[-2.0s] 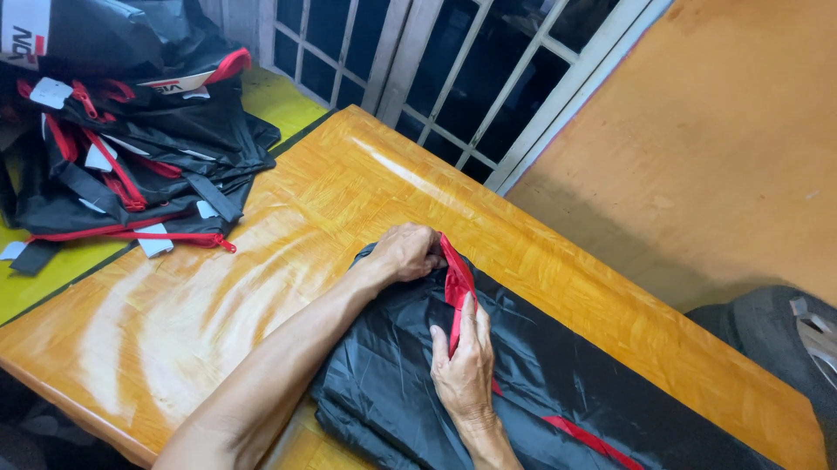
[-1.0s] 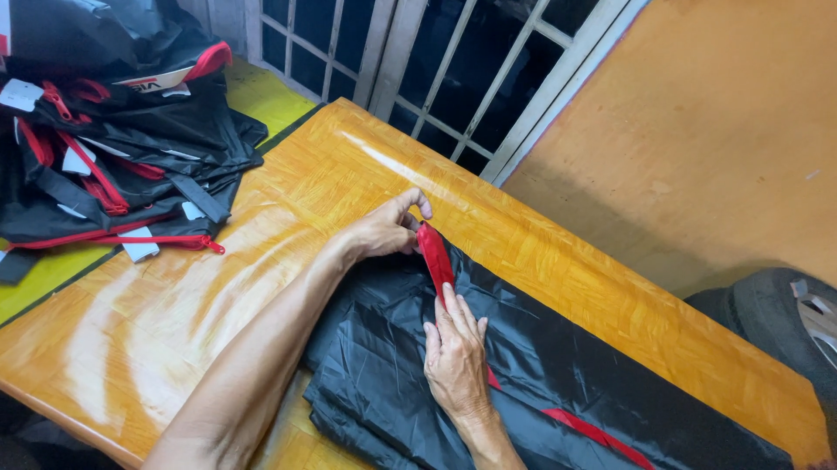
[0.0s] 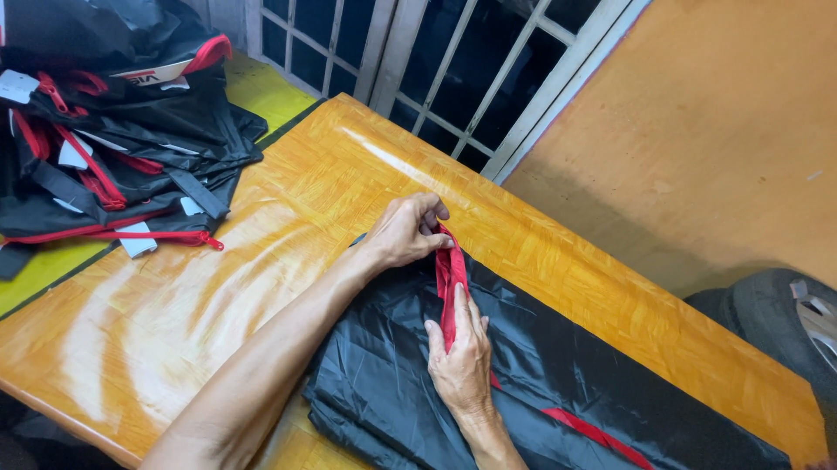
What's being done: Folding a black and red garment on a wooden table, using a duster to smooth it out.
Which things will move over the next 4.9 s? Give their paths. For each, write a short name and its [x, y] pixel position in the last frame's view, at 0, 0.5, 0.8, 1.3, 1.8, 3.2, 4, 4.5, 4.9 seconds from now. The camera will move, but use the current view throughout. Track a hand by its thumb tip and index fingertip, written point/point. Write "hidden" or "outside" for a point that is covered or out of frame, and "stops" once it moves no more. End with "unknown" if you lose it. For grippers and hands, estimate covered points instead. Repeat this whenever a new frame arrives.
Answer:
left hand: [447, 244]/[444, 224] [440, 231]/[445, 230] [439, 237]/[441, 238] [439, 215]/[439, 219] [402, 239]/[423, 232] [414, 240]/[416, 217] [409, 239]/[407, 217] [404, 237]/[412, 231] [406, 235]/[411, 237]
right hand: [429, 324]/[458, 284] [429, 324]/[457, 284] [430, 323]/[457, 283] [426, 327]/[432, 295] [433, 318]/[442, 283] [427, 216]/[425, 222] [424, 216]/[420, 223] [422, 214]/[417, 224] [415, 221]/[422, 220]

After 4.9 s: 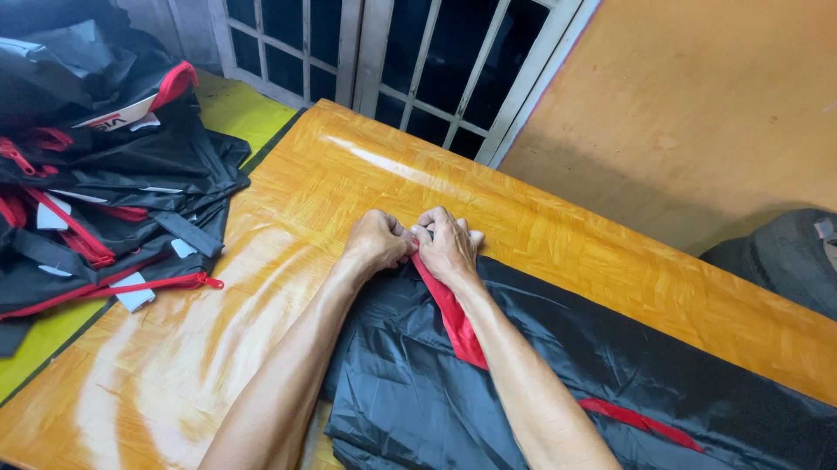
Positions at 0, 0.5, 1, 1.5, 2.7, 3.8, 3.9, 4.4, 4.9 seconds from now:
black and red garment: [565, 372] [569, 374] [556, 377] [558, 377] [556, 377] [513, 392] [508, 394] [488, 392] [488, 400]
left hand: [409, 245]/[413, 246] [407, 252]/[417, 247] [392, 233]/[398, 227] [415, 245]/[413, 234] [392, 246]/[390, 248] [366, 279]/[349, 266] [363, 279]/[347, 267] [356, 278]/[345, 281] [364, 271]/[353, 275]
right hand: [416, 228]/[422, 225] [419, 277]/[429, 249] [416, 285]/[427, 251] [420, 285]/[432, 250] [417, 283]/[424, 249] [415, 233]/[414, 230] [391, 225]/[392, 228] [386, 225]/[394, 237] [364, 233]/[353, 225]

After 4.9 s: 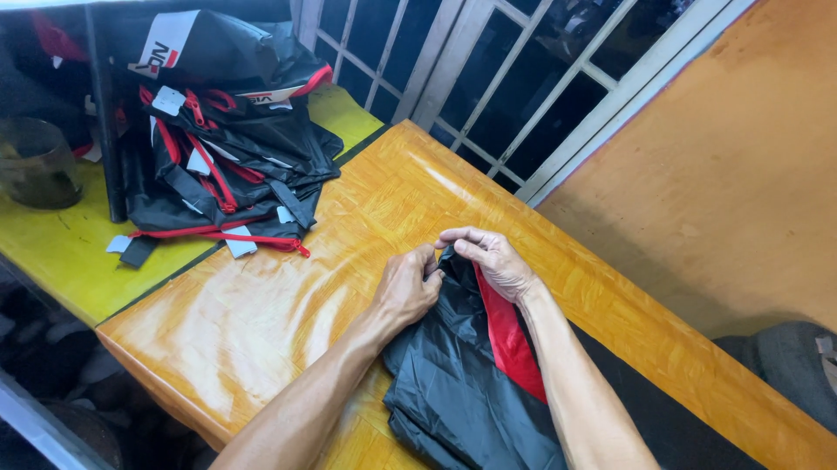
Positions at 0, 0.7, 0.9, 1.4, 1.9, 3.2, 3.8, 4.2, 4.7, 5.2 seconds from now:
black and red garment: [536, 411] [544, 413] [543, 414] [547, 418] [605, 415] [589, 425] [585, 427] [584, 427] [582, 433] [606, 443]
left hand: [442, 274]/[431, 276] [444, 278]/[434, 279] [448, 279]/[436, 280] [450, 262]/[439, 275] [438, 231]/[472, 283] [443, 284]/[454, 261] [428, 319]/[416, 290] [401, 350]/[408, 311] [399, 349]/[407, 313] [404, 399]/[393, 322]
right hand: [453, 242]/[441, 233] [450, 257]/[447, 258] [447, 254]/[446, 256] [476, 241]/[481, 237] [460, 283]/[457, 281] [486, 299]/[483, 273] [457, 408]/[470, 353] stops

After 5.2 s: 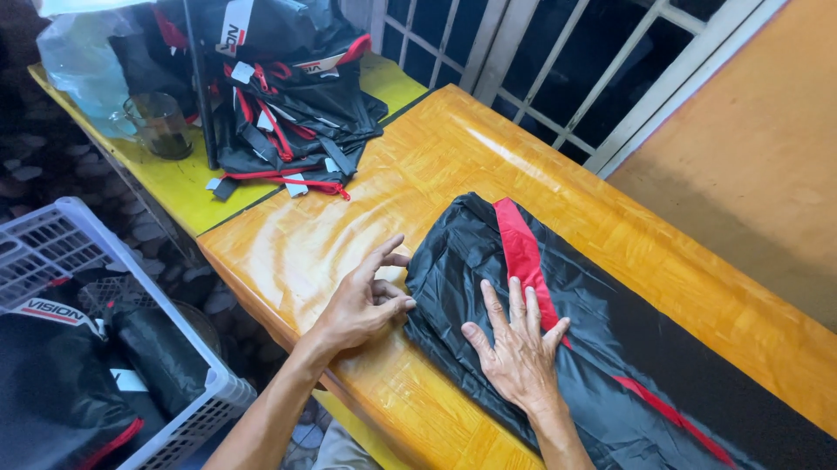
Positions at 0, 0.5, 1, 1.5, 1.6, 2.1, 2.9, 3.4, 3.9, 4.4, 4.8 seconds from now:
black and red garment: [602, 359] [618, 368] [617, 368] [658, 405] [667, 412] [626, 401] [662, 413] [637, 408] [619, 372] [620, 368] [612, 372]
left hand: [411, 303]/[404, 239] [403, 295]/[412, 246] [526, 323]/[526, 280] [516, 330]/[516, 279] [518, 333]/[516, 279] [567, 408]/[588, 350] [526, 327]/[565, 326] [585, 416]/[609, 364] [596, 424]/[595, 351] [448, 308]/[416, 273] [411, 299]/[387, 269]
right hand: [467, 327]/[484, 283] [465, 330]/[485, 285] [469, 331]/[489, 291] [520, 333]/[543, 290] [549, 348]/[574, 306] [585, 366]/[614, 329] outside [658, 358]/[669, 351] [644, 324]/[647, 327] [648, 319]/[650, 324] [625, 312]/[627, 318]

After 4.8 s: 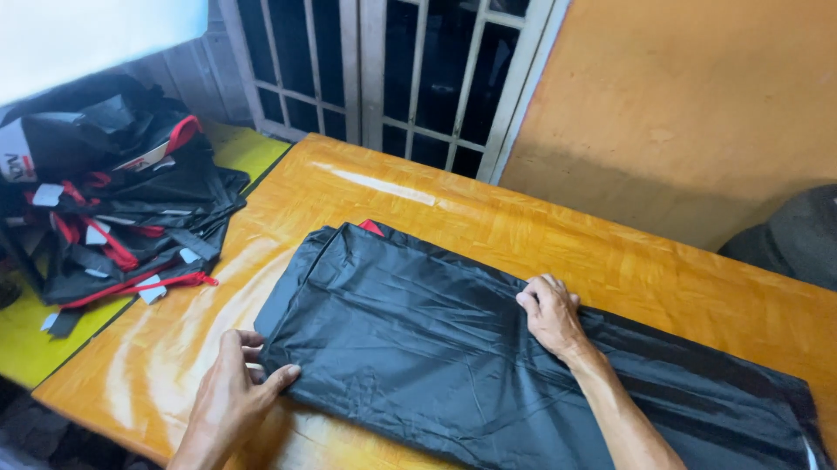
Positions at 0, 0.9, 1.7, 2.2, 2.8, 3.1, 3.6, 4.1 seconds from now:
black and red garment: [517, 363] [503, 368] [523, 368] [526, 387] [538, 398] [523, 389] [549, 400] [535, 393]
left hand: [295, 366]/[262, 343] [506, 320]/[508, 287] [515, 384]/[518, 329] [523, 442]/[523, 340] [511, 450]/[495, 346] [506, 452]/[496, 347] [370, 376]/[341, 309] [448, 289]/[429, 249]
right hand: [522, 297]/[526, 302] [529, 299]/[543, 295] [528, 348]/[555, 317] [519, 414]/[559, 368] [558, 458]/[611, 409] outside outside [672, 382]/[699, 354]

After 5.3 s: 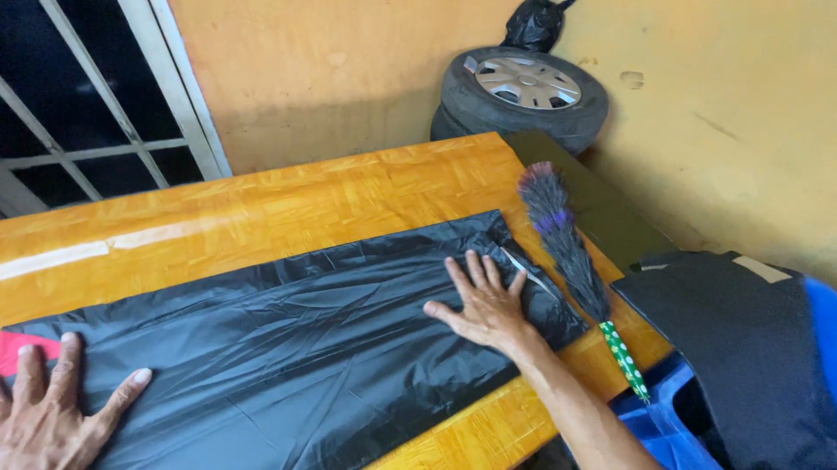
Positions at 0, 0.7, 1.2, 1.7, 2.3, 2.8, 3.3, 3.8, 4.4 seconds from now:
black and red garment: [301, 359] [286, 369] [298, 381] [312, 370] [324, 364] [319, 371] [306, 364] [296, 390] [325, 408]
left hand: [114, 407]/[145, 371] [143, 374]/[65, 337] [143, 375]/[69, 338] [90, 380]/[27, 355] [321, 419]/[287, 371] [327, 432]/[295, 380] [330, 444]/[287, 391] [335, 449]/[284, 393] outside/[208, 450]
right hand: [426, 305]/[446, 258] [428, 367]/[446, 304] [389, 365]/[398, 298] [343, 356]/[348, 290] [345, 353]/[349, 286] [342, 356]/[343, 280] [296, 314]/[282, 256] [307, 343]/[318, 324] [341, 436]/[334, 431]

